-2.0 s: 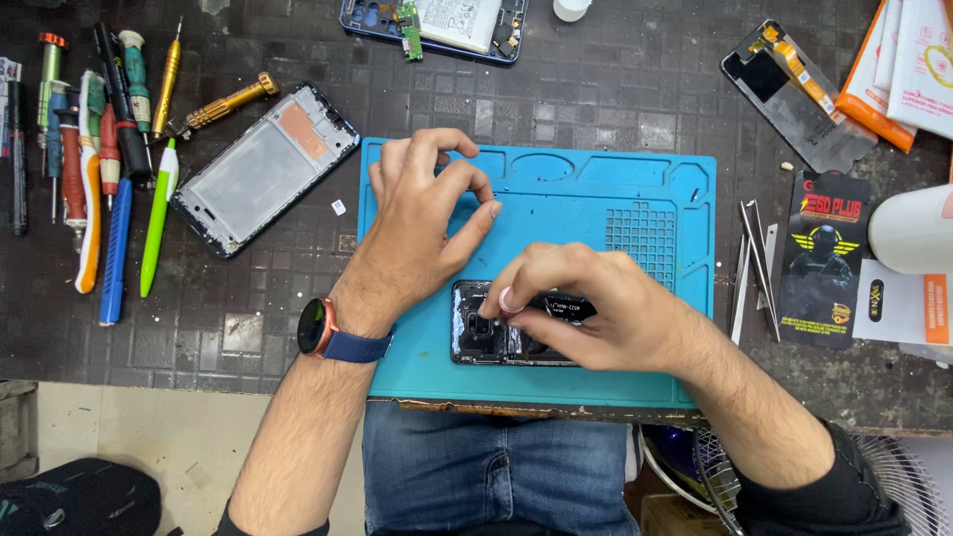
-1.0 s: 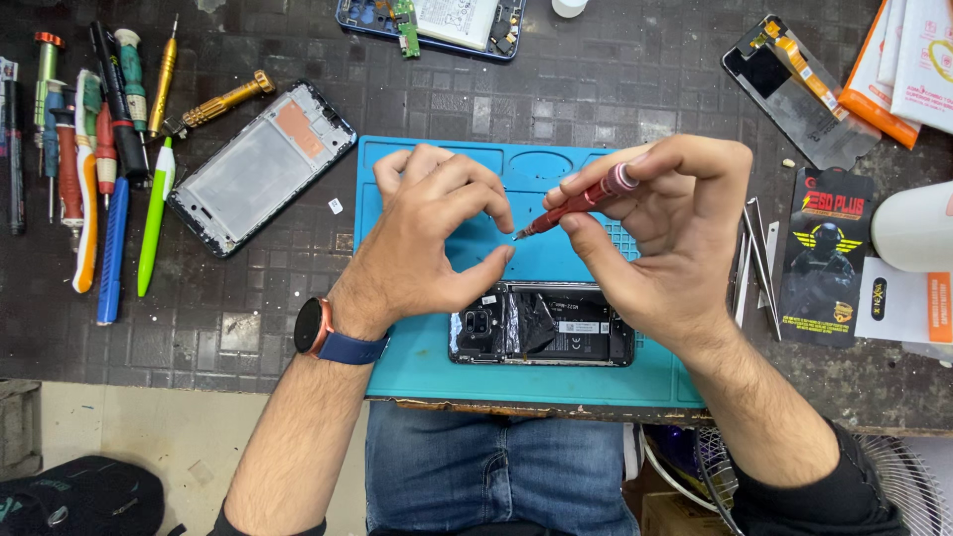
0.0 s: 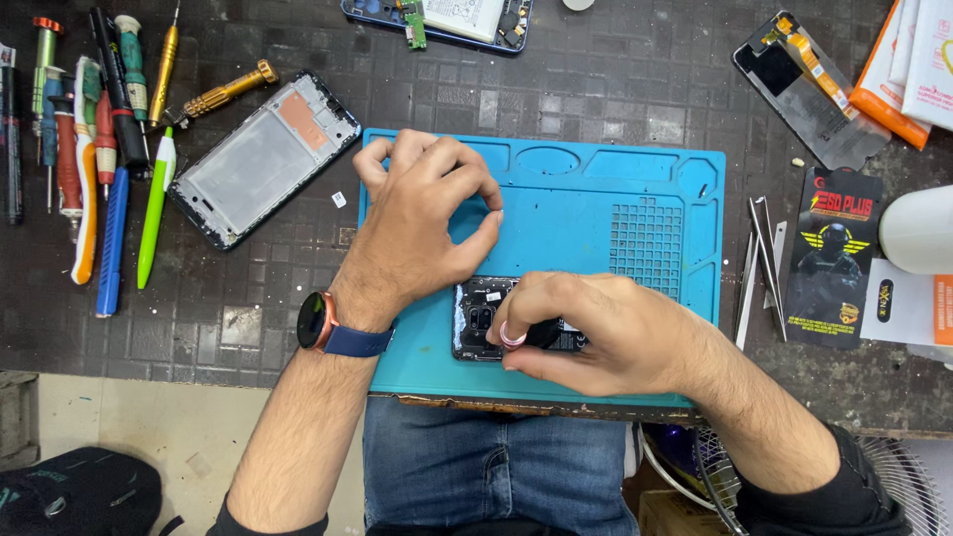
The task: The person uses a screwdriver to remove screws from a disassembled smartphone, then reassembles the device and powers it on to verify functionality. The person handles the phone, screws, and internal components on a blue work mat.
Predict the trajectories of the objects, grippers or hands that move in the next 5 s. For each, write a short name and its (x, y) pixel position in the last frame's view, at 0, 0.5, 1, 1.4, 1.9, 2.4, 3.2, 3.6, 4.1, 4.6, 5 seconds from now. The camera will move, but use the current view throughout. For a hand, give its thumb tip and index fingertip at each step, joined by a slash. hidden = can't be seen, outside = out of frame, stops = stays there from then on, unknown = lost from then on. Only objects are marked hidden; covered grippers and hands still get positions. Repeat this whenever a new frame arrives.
red precision screwdriver: (509, 335) (513, 330) (510, 333) (505, 353) (498, 379) (483, 384) (483, 374) (489, 360) (488, 378) (490, 364) (489, 361)
right hand: (513, 361)/(514, 324) (513, 361)/(517, 323) (509, 362)/(514, 321) (521, 390)/(521, 380) (512, 385)/(528, 381) (502, 410)/(497, 394) (512, 387)/(491, 383) (517, 379)/(498, 363) (513, 392)/(500, 381) (500, 387)/(494, 369) (499, 387)/(496, 366)

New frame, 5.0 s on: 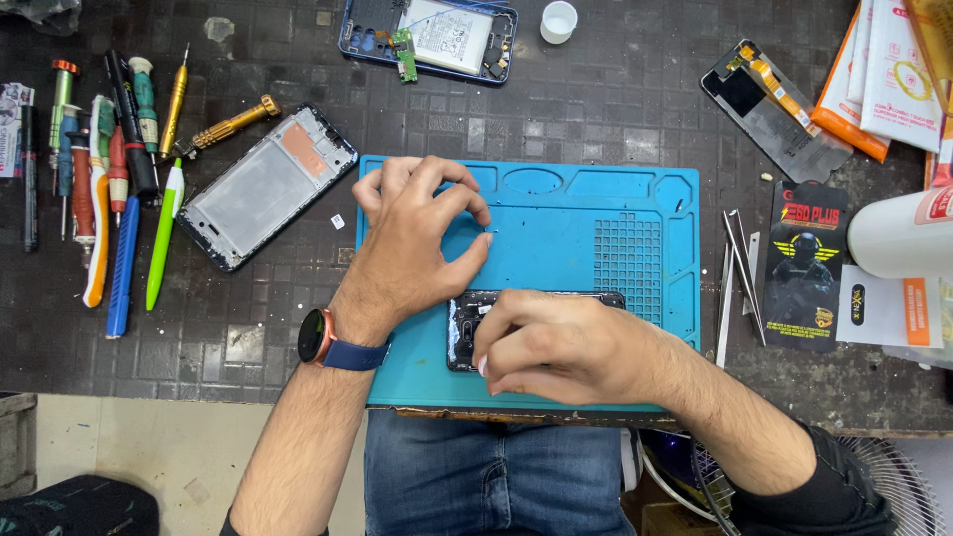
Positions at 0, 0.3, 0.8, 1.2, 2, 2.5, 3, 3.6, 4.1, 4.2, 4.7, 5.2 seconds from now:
red precision screwdriver: (484, 366) (514, 340) (573, 215) (537, 289) (481, 358) (469, 388) (457, 393) (462, 389) (455, 368) (460, 386) (461, 392) (452, 384)
left hand: (485, 242)/(479, 228) (483, 239)/(479, 229) (500, 269)/(498, 253) (488, 249)/(482, 245) stops
right hand: (494, 392)/(490, 370) (519, 357)/(520, 330) (572, 222)/(626, 187) (528, 314)/(559, 269) (476, 386)/(488, 354) (477, 414)/(473, 388) (469, 420)/(457, 407) (467, 403)/(457, 387) (470, 389)/(455, 367) (475, 407)/(464, 384) (464, 412)/(457, 391) (472, 402)/(452, 387)

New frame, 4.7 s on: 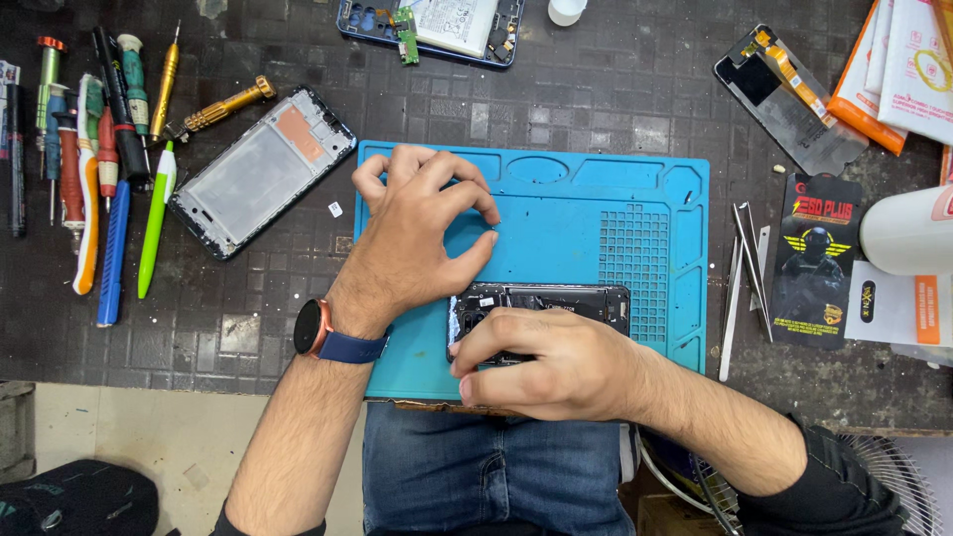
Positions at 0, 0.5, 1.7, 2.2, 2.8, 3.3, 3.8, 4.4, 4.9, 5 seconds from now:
red precision screwdriver: (465, 386) (456, 377) (462, 376) (473, 355) (592, 201) (594, 197) (568, 286) (548, 324) (523, 323) (521, 323)
left hand: (491, 243)/(486, 228) (490, 243)/(485, 228) (490, 243)/(485, 229) (493, 240)/(487, 225) (508, 246)/(501, 236) (516, 255)/(501, 238) (500, 238)/(496, 230) (495, 237)/(493, 224) stops
right hand: (467, 405)/(461, 385) (476, 396)/(456, 381) (470, 391)/(458, 379) (477, 369)/(478, 338) (571, 211)/(652, 185) (576, 205)/(651, 172) (577, 325)/(550, 285) (537, 340)/(527, 337) (528, 340)/(523, 334) (529, 341)/(524, 332)

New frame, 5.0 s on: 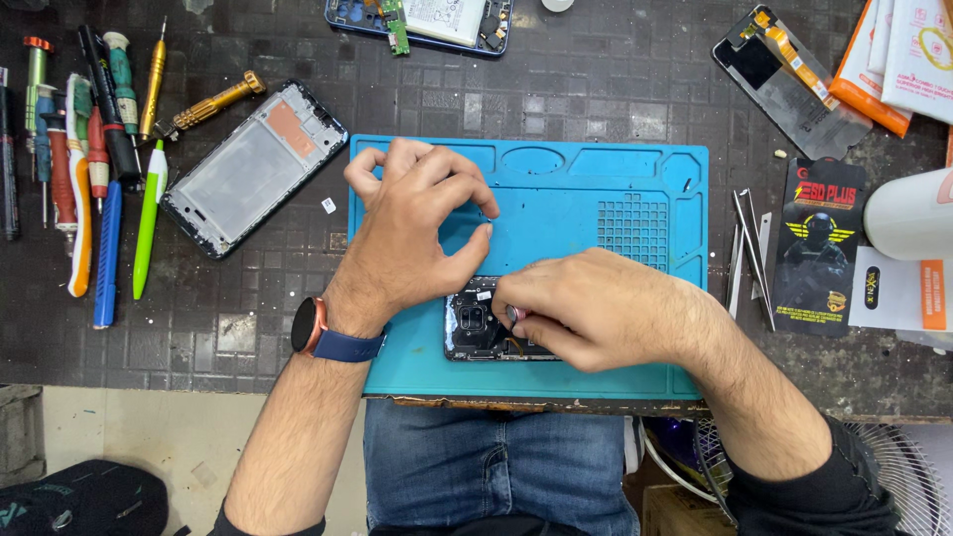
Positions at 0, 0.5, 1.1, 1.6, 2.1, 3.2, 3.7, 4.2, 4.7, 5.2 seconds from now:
red precision screwdriver: (517, 314) (514, 317) (541, 278) (540, 288) (553, 299) (752, 79) (742, 109) (731, 143) stops
black smartphone with open back: (515, 322) (517, 324) (526, 317) (533, 331) (537, 341) (544, 233) (559, 263) (559, 268) (565, 271) (569, 271)
black motherboard cover with graphite flap: (475, 319) (477, 325) (484, 323) (487, 332) (485, 340) (493, 185) (537, 207) (535, 204) (543, 209) (552, 210)
left hand: (486, 234)/(485, 220) (475, 233)/(485, 221) (486, 228)/(484, 218) (486, 225)/(481, 217) (478, 199)/(467, 197) (485, 218)/(564, 208) (475, 209)/(589, 226) (482, 211)/(593, 244) (498, 216)/(601, 255) (508, 221)/(608, 273)
right hand: (525, 333)/(520, 324) (525, 339)/(521, 326) (561, 370)/(537, 272) (562, 372)/(553, 291) (560, 336)/(537, 304) (744, 93)/(738, 76) (596, 257)/(625, 146) (567, 222)/(571, 196) (556, 244)/(559, 194) (561, 247)/(554, 189)

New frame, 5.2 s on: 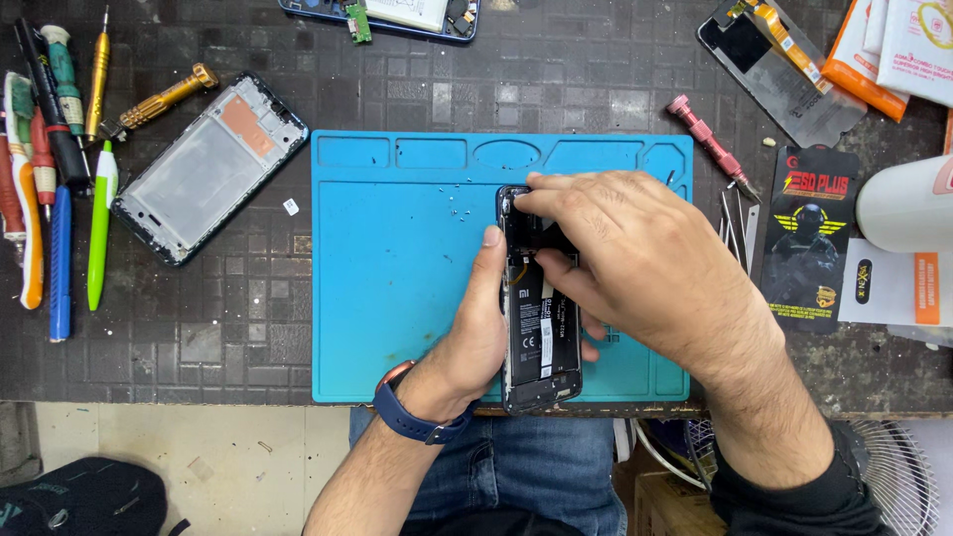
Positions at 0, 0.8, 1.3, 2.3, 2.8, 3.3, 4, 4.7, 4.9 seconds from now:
black smartphone with open back: (538, 299) (541, 298) (537, 294) (533, 299) (533, 301) (536, 300) (468, 263) (470, 290) (465, 300)
black motherboard cover with graphite flap: (526, 222) (531, 222) (568, 180) (678, 159) stops
left hand: (485, 227)/(590, 280) (483, 224)/(590, 274) (482, 221)/(591, 261) (508, 241)/(593, 255) (509, 245)/(589, 263) (522, 256)/(583, 258) (372, 274)/(462, 197) (436, 308)/(424, 243) (433, 323)/(416, 264)
right hand: (539, 258)/(528, 198) (555, 251)/(543, 210) (600, 183)/(577, 151) (572, 229)/(558, 202) (556, 237)/(551, 224) (559, 231)/(547, 213) (511, 323)/(488, 267) (526, 301)/(517, 269) (520, 312)/(509, 293)

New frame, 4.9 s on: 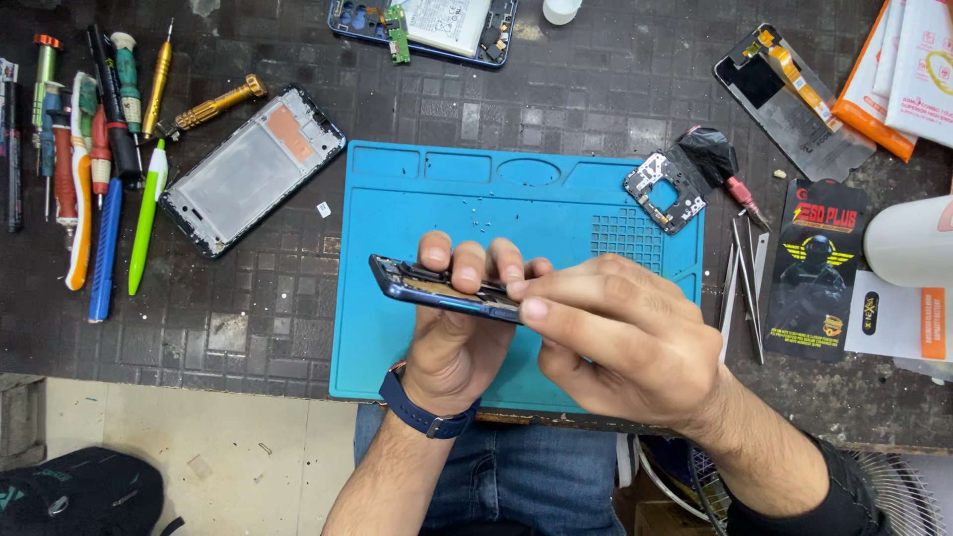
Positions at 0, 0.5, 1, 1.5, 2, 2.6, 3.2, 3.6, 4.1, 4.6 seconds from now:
black smartphone with open back: (488, 301) (489, 270) (493, 287) (497, 267) (497, 261) (584, 194) (585, 166) (581, 165) stops
left hand: (457, 322)/(443, 266) (460, 288)/(449, 241) (471, 292)/(464, 252) (473, 271)/(466, 228) (477, 264)/(477, 223) (593, 160)/(598, 123) (597, 140)/(600, 105) (596, 145)/(600, 112) stops
right hand: (539, 315)/(533, 294) (549, 294)/(516, 271) (546, 319)/(524, 288) (555, 304)/(532, 272) (562, 292)/(538, 259) (642, 209)/(656, 141) (647, 189)/(660, 121) (646, 191)/(661, 125) (646, 192)/(660, 128) (645, 198)/(663, 134)

